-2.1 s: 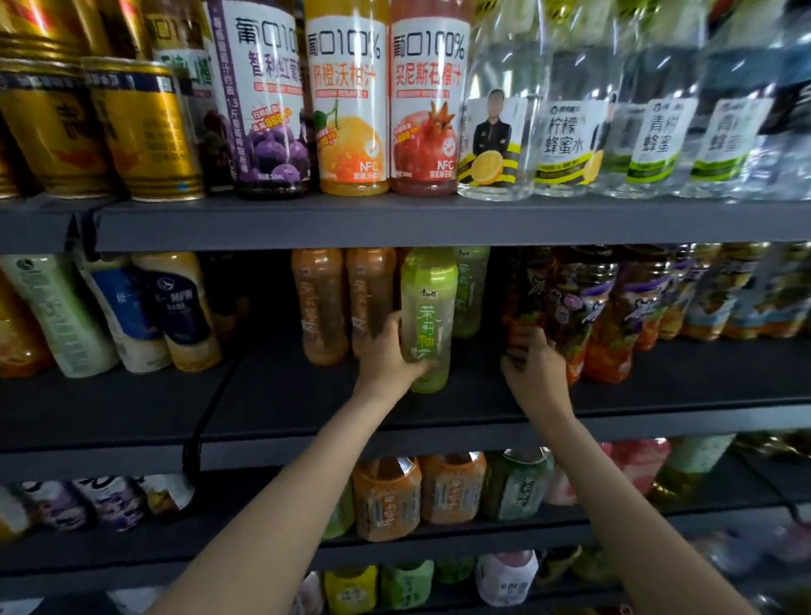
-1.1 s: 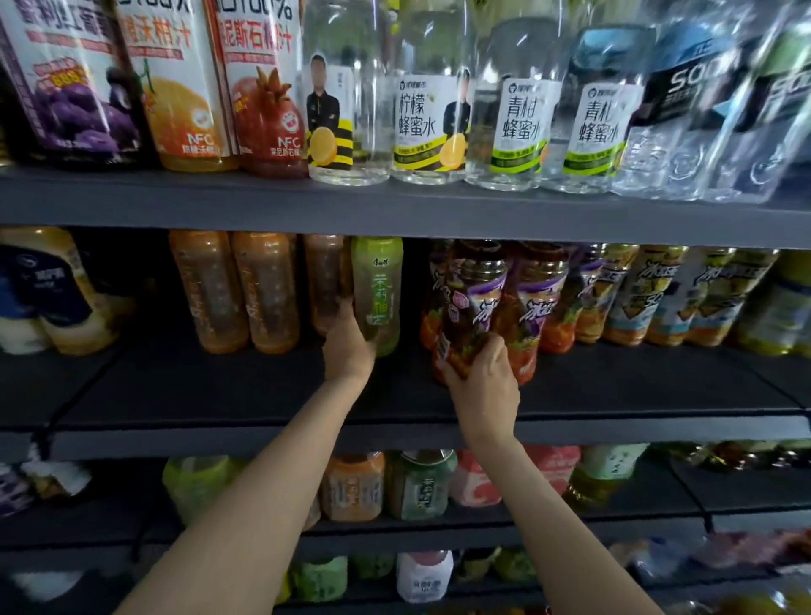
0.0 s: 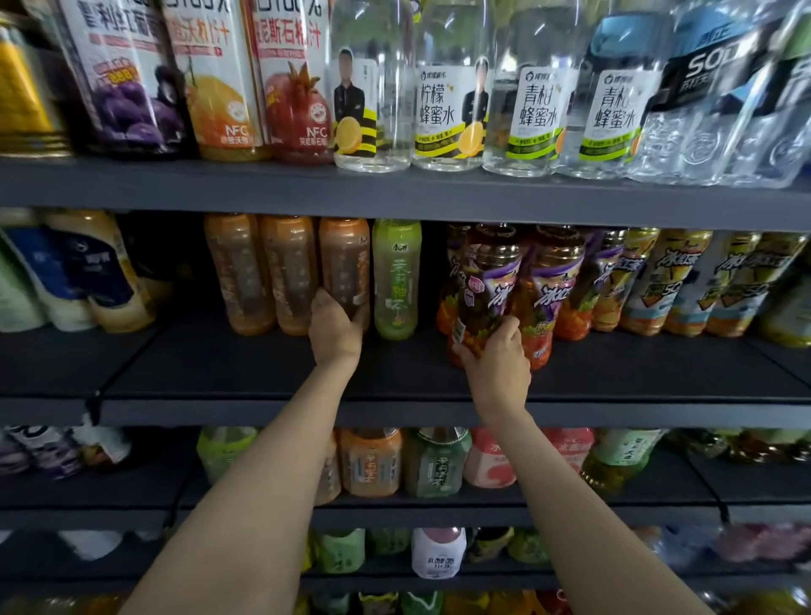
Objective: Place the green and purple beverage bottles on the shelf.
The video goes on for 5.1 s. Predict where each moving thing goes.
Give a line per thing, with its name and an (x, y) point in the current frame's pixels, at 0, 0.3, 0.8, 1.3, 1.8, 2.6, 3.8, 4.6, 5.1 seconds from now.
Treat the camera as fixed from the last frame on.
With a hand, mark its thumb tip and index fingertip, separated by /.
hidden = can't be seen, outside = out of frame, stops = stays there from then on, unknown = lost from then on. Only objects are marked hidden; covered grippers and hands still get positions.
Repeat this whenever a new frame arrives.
purple-capped iced tea bottle: (485, 294) (484, 294) (486, 335) (457, 346) (443, 348) (468, 333) (354, 317) (341, 292) (336, 290)
purple-capped iced tea bottle: hidden hidden (482, 287) (482, 287) (482, 287) (482, 287) (482, 287) (463, 277) (460, 295)
orange-brown tea bottle: (346, 271) (327, 289) (327, 289) (327, 289) (327, 289) (327, 289) (327, 289) hidden hidden
left hand: (361, 305)/(327, 289) (361, 332)/(338, 305) (473, 388)/(464, 363) (424, 379)/(396, 316) (399, 391)/(389, 288) (415, 396)/(381, 328) (367, 376)/(348, 311) (368, 326)/(326, 289) (357, 322)/(318, 287)
right hand: (460, 338)/(501, 322) (456, 311)/(503, 300) (468, 334)/(480, 314) (467, 318)/(462, 340) (486, 300)/(451, 328) (462, 333)/(461, 305) (436, 337)/(447, 321) (442, 286)/(490, 266) (437, 299)/(485, 285)

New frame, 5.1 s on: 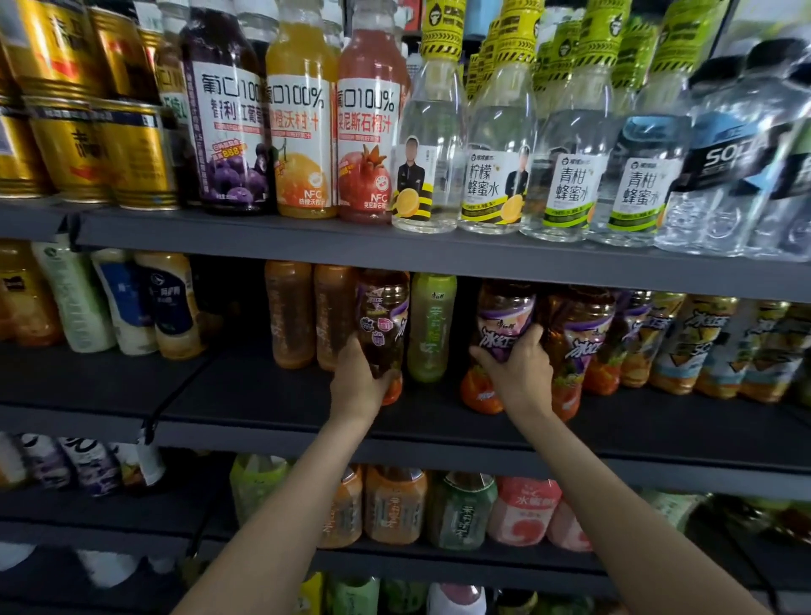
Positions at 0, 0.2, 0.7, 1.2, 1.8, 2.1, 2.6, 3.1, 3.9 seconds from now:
purple-capped iced tea bottle: (381, 332) (368, 344) stops
purple-capped iced tea bottle: (499, 344) (507, 367) (523, 425) (526, 433) (547, 466) (529, 459) (457, 385) (454, 373) (411, 337)
left hand: (396, 362)/(362, 328) (429, 384)/(419, 346) (465, 427)/(453, 397) (426, 387)/(428, 389) (442, 466)/(426, 391) (460, 482)/(455, 399) (452, 428)/(417, 382) (382, 367)/(351, 331) (382, 348)/(345, 318)
right hand: (472, 346)/(518, 335) (475, 368)/(525, 351) (505, 384)/(501, 371) (530, 373)/(521, 369) (534, 391)/(528, 372) (500, 440)/(511, 379) (425, 427)/(466, 349) (438, 390)/(470, 343) (480, 339)/(504, 339)

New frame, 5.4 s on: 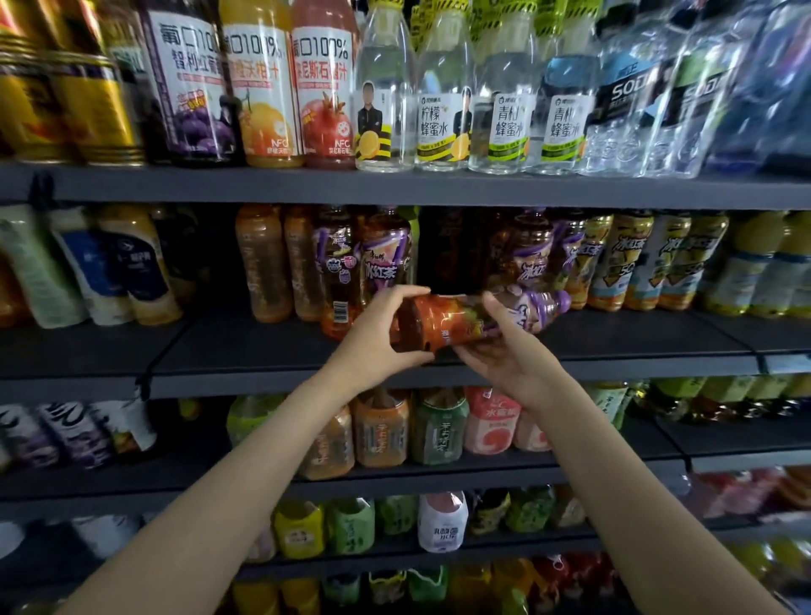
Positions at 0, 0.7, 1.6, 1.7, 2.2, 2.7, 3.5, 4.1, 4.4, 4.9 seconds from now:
purple-capped iced tea bottle: (479, 318) (460, 295) (439, 284) (451, 285) (433, 295) (349, 271) (290, 274) stops
purple-capped iced tea bottle: hidden hidden hidden hidden hidden hidden (445, 246) (452, 234) (452, 264) (465, 295)
left hand: (437, 353)/(428, 287) (414, 337)/(388, 273) (417, 332)/(390, 286) (411, 339)/(388, 286) (417, 353)/(413, 304) (361, 319)/(330, 270) (307, 279)/(258, 257) (394, 279)/(366, 232) (392, 281)/(367, 239) (426, 326)/(432, 328)
right hand: (477, 298)/(468, 314) (459, 284)/(449, 290) (437, 287)/(440, 275) (436, 279)/(442, 275) (422, 319)/(433, 267) (390, 302)/(394, 248) (429, 283)/(457, 272) (442, 259)/(456, 253) (429, 301)/(463, 283) (424, 340)/(440, 315)

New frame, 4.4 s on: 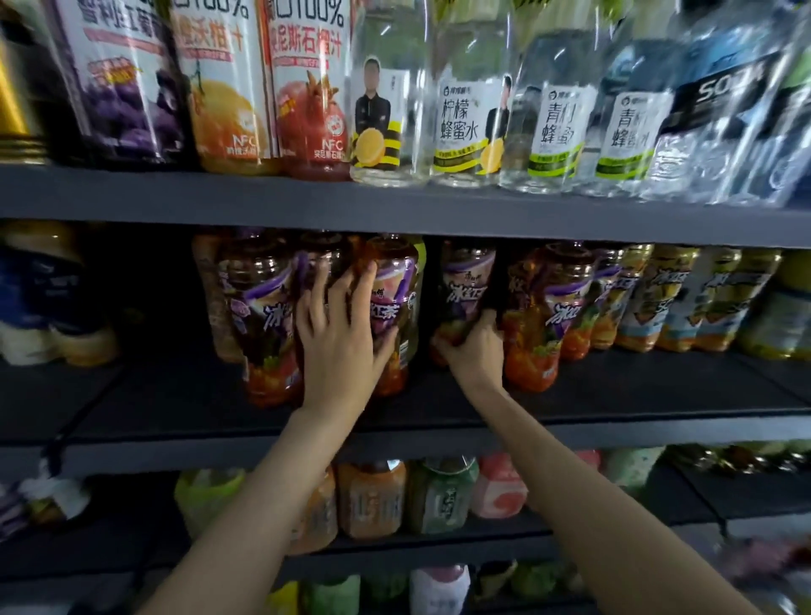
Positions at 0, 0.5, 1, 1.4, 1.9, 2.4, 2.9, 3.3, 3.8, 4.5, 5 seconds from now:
purple-capped iced tea bottle: (323, 292) (323, 292) (323, 292) (323, 292) (323, 292) (323, 292) (323, 292) (323, 292) (323, 292) (323, 292) (351, 313)
purple-capped iced tea bottle: (392, 311) (392, 311) (392, 311) (392, 311) (392, 311) (392, 311) (392, 311) (392, 311) (392, 311) (392, 311) (443, 312)
purple-capped iced tea bottle: (464, 298) (496, 359) (480, 378) (522, 374) (528, 377) (571, 345) (556, 363) (495, 332) (469, 315) (450, 286) hidden
left hand: (391, 323)/(361, 269) (440, 398)/(445, 393) (413, 417)/(407, 402) (458, 445)/(424, 356) (520, 438)/(487, 335) (538, 432)/(496, 337) (506, 454)/(475, 377) (321, 366)/(291, 330) (355, 349)/(303, 320) (337, 358)/(301, 328) (354, 350)/(322, 329)
right hand: (434, 340)/(475, 319) (437, 417)/(456, 375) (498, 339)/(494, 331) (524, 330)/(523, 346) (517, 364)/(570, 275) (543, 332)/(611, 257) (524, 364)/(602, 285) (467, 338)/(525, 250) (453, 365)/(486, 334) (438, 320)/(460, 311) (415, 364)/(452, 333)

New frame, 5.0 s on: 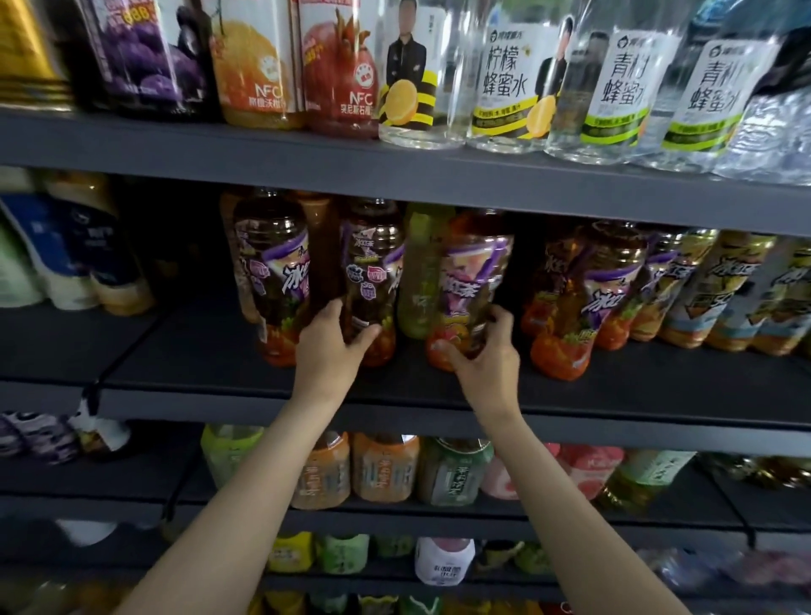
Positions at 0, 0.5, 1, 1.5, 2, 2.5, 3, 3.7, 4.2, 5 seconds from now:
purple-capped iced tea bottle: (373, 284) (388, 288) (488, 288) (501, 278) (494, 275) (505, 281) hidden hidden hidden hidden
purple-capped iced tea bottle: (469, 290) (479, 256) hidden hidden hidden hidden hidden hidden hidden hidden
purple-capped iced tea bottle: (276, 279) (276, 279) (276, 279) (276, 279) (275, 271) (453, 299) (508, 292) (540, 290) stops
purple-capped iced tea bottle: (589, 301) (589, 301) (589, 301) (589, 301) (589, 301) (589, 301) (589, 301) (611, 307) (700, 416) outside
left hand: (376, 321)/(345, 297) (390, 328)/(367, 309) (484, 317)/(461, 298) (465, 308)/(451, 272) (311, 311)/(261, 283) (470, 340)/(435, 298) (518, 327)/(472, 293) (553, 373)/(516, 333) (655, 395)/(618, 368) (710, 485)/(617, 403)
right hand: (437, 340)/(478, 310) (461, 290)/(491, 279) (534, 349)/(545, 314) (562, 354)/(574, 323) (477, 338)/(511, 290) (564, 333)/(574, 288) (549, 353)/(583, 329) (556, 363)/(587, 327) (680, 421)/(652, 371) (805, 303)/(737, 311)

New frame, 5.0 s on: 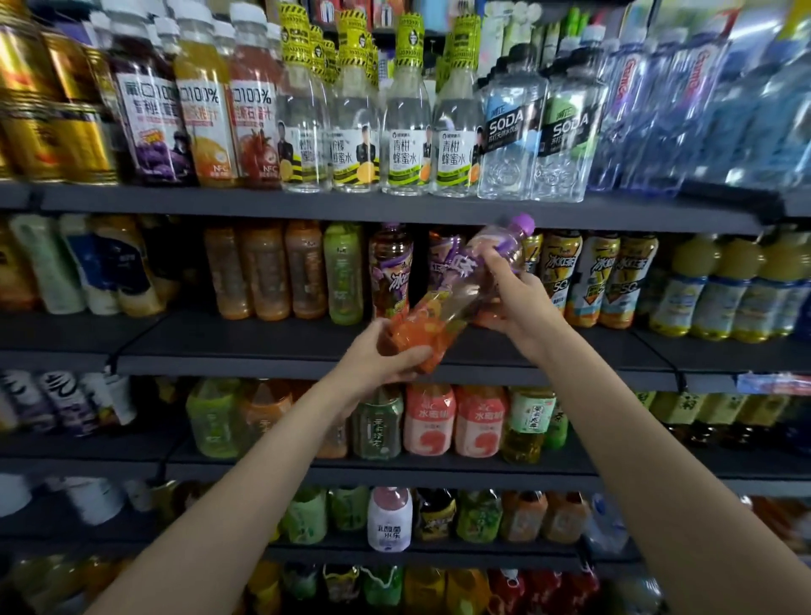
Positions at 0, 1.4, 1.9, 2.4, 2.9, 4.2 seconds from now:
purple-capped iced tea bottle: (459, 295) (458, 292) (399, 296) (349, 283) (335, 285) (333, 264)
purple-capped iced tea bottle: (444, 260) (444, 260) (444, 260) (444, 260) (444, 260) (449, 302)
left hand: (432, 349)/(411, 323) (406, 340)/(390, 287) (420, 348)/(402, 307) (350, 327)/(322, 301) (349, 311)/(330, 295) (419, 332)/(424, 335)
right hand: (474, 253)/(471, 267) (475, 274)/(470, 283) (401, 335)/(407, 273) (355, 307)/(372, 265) (426, 306)/(435, 298) (431, 321)/(438, 306)

